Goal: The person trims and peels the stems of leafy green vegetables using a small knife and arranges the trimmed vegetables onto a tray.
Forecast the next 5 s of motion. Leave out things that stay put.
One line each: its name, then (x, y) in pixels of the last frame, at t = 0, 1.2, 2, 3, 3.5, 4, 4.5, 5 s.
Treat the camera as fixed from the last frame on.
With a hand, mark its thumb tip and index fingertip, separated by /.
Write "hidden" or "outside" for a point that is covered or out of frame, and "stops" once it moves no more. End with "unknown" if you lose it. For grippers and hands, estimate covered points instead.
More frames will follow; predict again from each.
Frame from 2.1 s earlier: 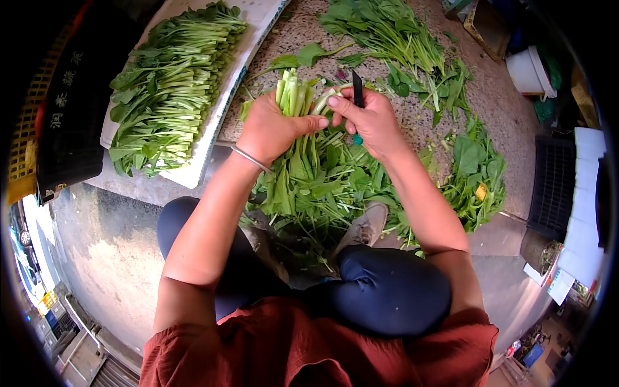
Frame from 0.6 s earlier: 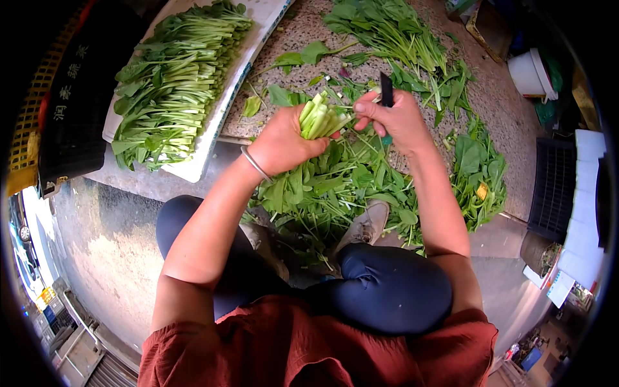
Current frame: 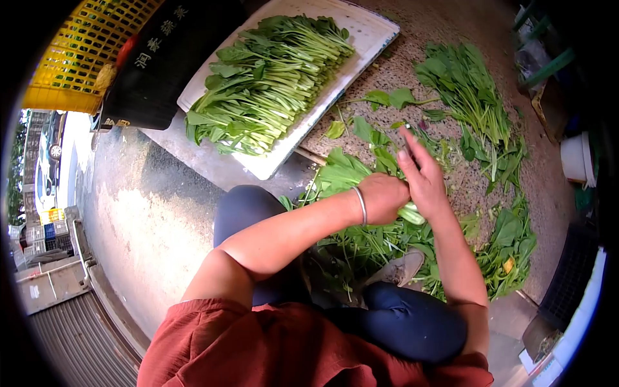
small knife with teal handle: (408, 129) (464, 160) (506, 93) (493, 167) (471, 224) (402, 292) (425, 344) (416, 317)
large bundle of untrimmed greens: (466, 89) (466, 89) (468, 91) (422, 129) (425, 121) stops
left hand: (391, 209)/(408, 197) (322, 97)/(324, 70) (430, 128)/(426, 125) (440, 141)/(432, 145) (292, 193)/(293, 169) (205, 243)/(225, 240) (165, 294)/(179, 293) (266, 266)/(273, 260)
right hand: (425, 137)/(428, 117) (453, 153)/(450, 149) (498, 85)/(508, 92) (450, 137)/(451, 124) (448, 226)/(460, 201) (381, 307)/(383, 280) (402, 354)/(412, 322) (398, 331)/(397, 301)

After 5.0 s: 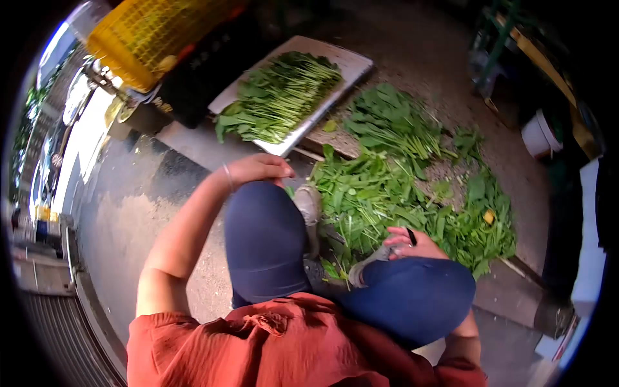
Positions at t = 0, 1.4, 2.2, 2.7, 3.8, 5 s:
small knife with teal handle: (411, 237) (426, 158) (437, 176) (440, 157) (432, 166) (438, 132)
handful of leafy green stalks: hidden (407, 137) (401, 131) (410, 140) (398, 137) (417, 123)
left hand: (287, 171)/(290, 175) (415, 137)/(411, 144) (415, 134)/(414, 134) (426, 141)/(420, 145) (400, 137)/(410, 134) (430, 118)/(434, 121)
right hand: (399, 252)/(391, 229) (428, 138)/(417, 131) (436, 153)/(436, 152) (442, 139)/(431, 140) (421, 154)/(423, 158) (439, 134)/(437, 119)

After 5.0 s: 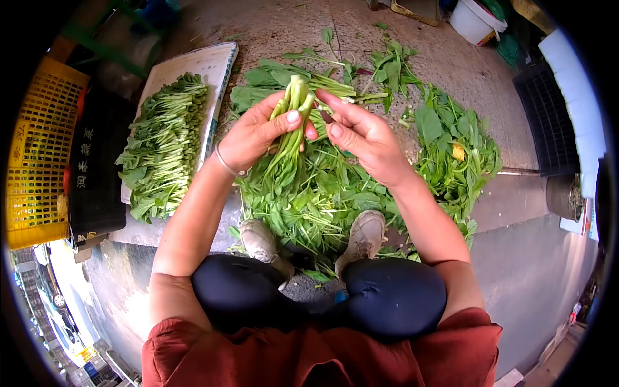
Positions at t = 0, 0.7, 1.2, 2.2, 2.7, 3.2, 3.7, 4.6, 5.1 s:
small knife with teal handle: (329, 120) (344, 143) (357, 142) (361, 126) (362, 117) (343, 145) (352, 145) (341, 147) (345, 147)
handful of leafy green stalks: (288, 131) (287, 144) (289, 149) (272, 138) (283, 150) (290, 148) (289, 153) (278, 141) (268, 143)
left hand: (302, 112)/(316, 104) (309, 128)/(319, 130) (312, 135)/(323, 133) (298, 127)/(295, 116) (312, 137)/(306, 127) (313, 123)/(315, 118) (316, 141)/(313, 130) (307, 137)/(303, 125) (294, 136)/(290, 123)
right hand: (330, 128)/(321, 96) (339, 122)/(329, 96) (344, 119)/(332, 105) (346, 135)/(347, 126) (340, 121)/(341, 116) (331, 116)/(320, 106) (332, 120)/(320, 110) (323, 120)/(316, 118) (329, 118)/(319, 119)

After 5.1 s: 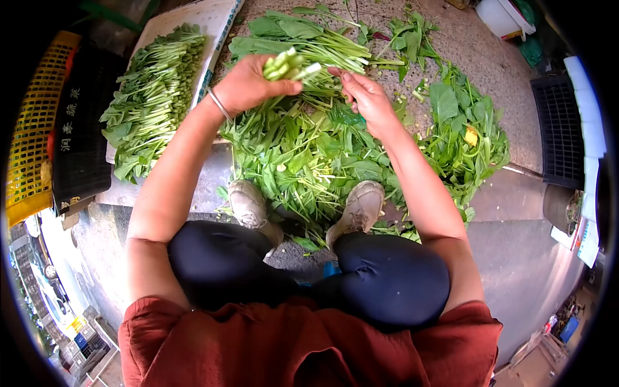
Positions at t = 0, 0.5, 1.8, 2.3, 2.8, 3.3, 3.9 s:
small knife with teal handle: (356, 109) (340, 91) (336, 114) (360, 87) (344, 111) (344, 82) (353, 79)
handful of leafy green stalks: (269, 95) (254, 87) (243, 97) (264, 103) (263, 106) (253, 111) (237, 109)
left hand: (301, 89)/(297, 75) (280, 78)/(269, 63) (270, 75)/(265, 63) (299, 100)/(294, 83) (295, 88)/(291, 77) (289, 90)/(290, 82) (267, 89)/(255, 77)
right hand: (343, 75)/(330, 75) (329, 97)/(335, 92) (329, 125)/(337, 108) (331, 84)/(325, 86) (335, 72)/(318, 70) (323, 75)/(317, 76) (326, 91)/(330, 90)

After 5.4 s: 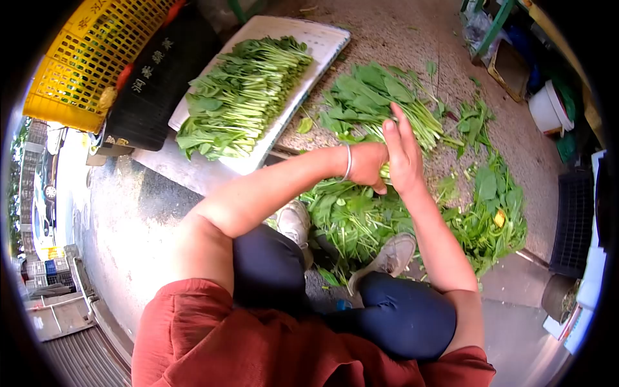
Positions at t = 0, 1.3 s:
left hand: (384, 190)/(389, 172) (294, 89)/(295, 63)
right hand: (396, 118)/(408, 102) (456, 142)/(458, 140)

